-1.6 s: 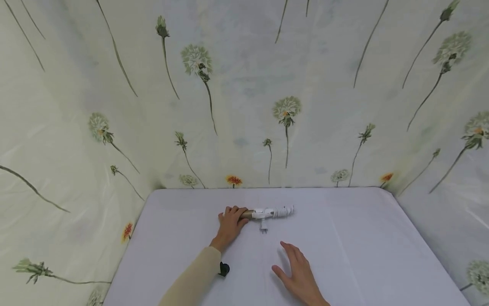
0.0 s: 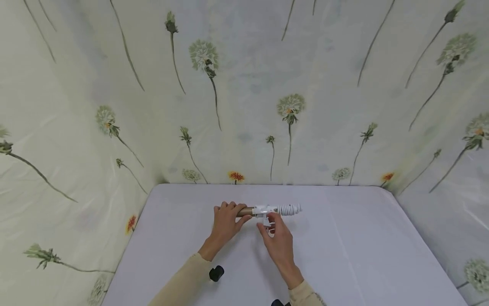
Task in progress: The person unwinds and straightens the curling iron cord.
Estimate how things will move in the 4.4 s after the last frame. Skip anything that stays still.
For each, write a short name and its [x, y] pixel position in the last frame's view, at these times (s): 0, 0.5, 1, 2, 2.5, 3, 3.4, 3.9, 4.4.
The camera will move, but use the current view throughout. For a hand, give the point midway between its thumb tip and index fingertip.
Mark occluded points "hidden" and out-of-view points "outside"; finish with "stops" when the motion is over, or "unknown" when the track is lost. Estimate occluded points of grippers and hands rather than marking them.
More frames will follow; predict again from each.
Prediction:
white and gold curling iron with cord: [263, 210] [259, 211] [258, 211] [256, 224] [254, 229] [255, 229] [256, 223] [255, 218] [255, 217]
left hand: [258, 210] [256, 209] [255, 209] [250, 221] [249, 225] [251, 225] [252, 221] [253, 217] [252, 217]
right hand: [271, 216] [278, 215] [280, 211] [285, 211] [286, 218] [288, 230] [283, 234] [278, 236] [276, 241]

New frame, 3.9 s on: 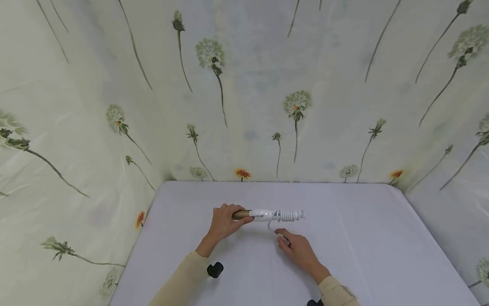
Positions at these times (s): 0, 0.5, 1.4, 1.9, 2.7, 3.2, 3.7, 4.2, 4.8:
white and gold curling iron with cord: [261, 215] [261, 214] [260, 213] [261, 214] [261, 216] [260, 217] [260, 220] [260, 223] [259, 227]
left hand: [259, 214] [259, 214] [258, 212] [259, 213] [260, 215] [259, 215] [259, 217] [259, 221] [257, 224]
right hand: [284, 233] [282, 238] [280, 243] [280, 240] [284, 232] [286, 223] [291, 215] [293, 212] [296, 213]

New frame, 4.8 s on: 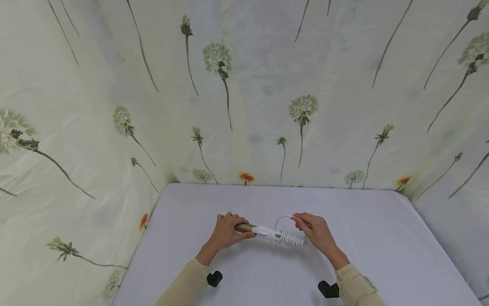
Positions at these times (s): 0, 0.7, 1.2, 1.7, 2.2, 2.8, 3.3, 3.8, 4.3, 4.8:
white and gold curling iron with cord: [263, 231] [262, 235] [263, 234] [262, 231] [264, 227] [264, 224] stops
right hand: [300, 218] [300, 220] [301, 222] [300, 232] [298, 237] [293, 239] [290, 244] [285, 234] [277, 234] [283, 232]

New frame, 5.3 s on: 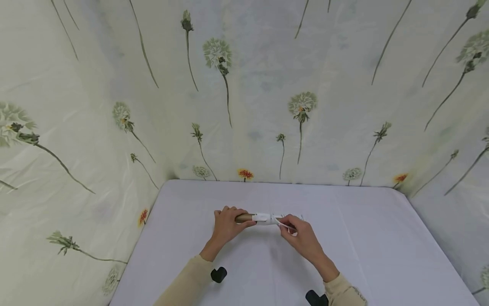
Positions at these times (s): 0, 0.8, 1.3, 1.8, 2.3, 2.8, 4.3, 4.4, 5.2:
white and gold curling iron with cord: [262, 218] [263, 222] [263, 223] [264, 224] [267, 228] [266, 232] [264, 222] stops
left hand: [261, 217] [262, 219] [262, 221] [263, 222] [265, 225] [265, 228] [263, 219] stops
right hand: [287, 222] [292, 214] [293, 207] [297, 202] [299, 204] [302, 207] [283, 244] [282, 243] [292, 234]

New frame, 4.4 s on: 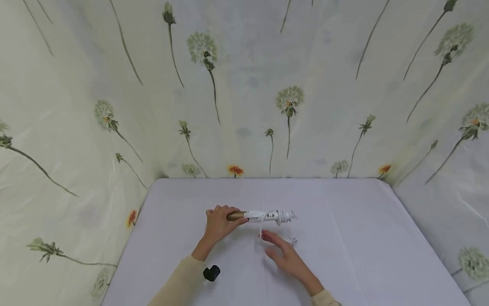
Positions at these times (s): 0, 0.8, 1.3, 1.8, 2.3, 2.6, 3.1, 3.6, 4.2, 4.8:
right hand: [272, 237] [283, 228] [288, 223] [291, 206] [293, 205] [291, 204] [290, 211] [285, 225] [282, 236] [280, 235]

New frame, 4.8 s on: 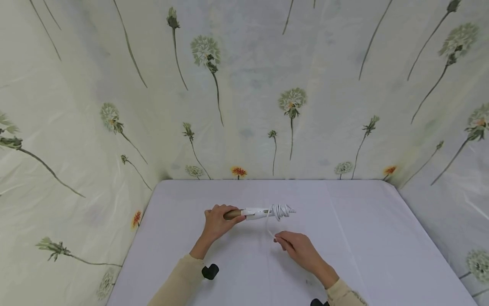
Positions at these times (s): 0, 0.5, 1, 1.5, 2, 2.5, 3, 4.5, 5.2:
white and gold curling iron with cord: [251, 212] [250, 215] [251, 217] [253, 220] [253, 221] [252, 223] [252, 225] [252, 221] [249, 218]
right hand: [283, 237] [283, 231] [283, 224] [283, 214] [285, 205] [289, 203] [291, 209] [286, 233] [278, 242]

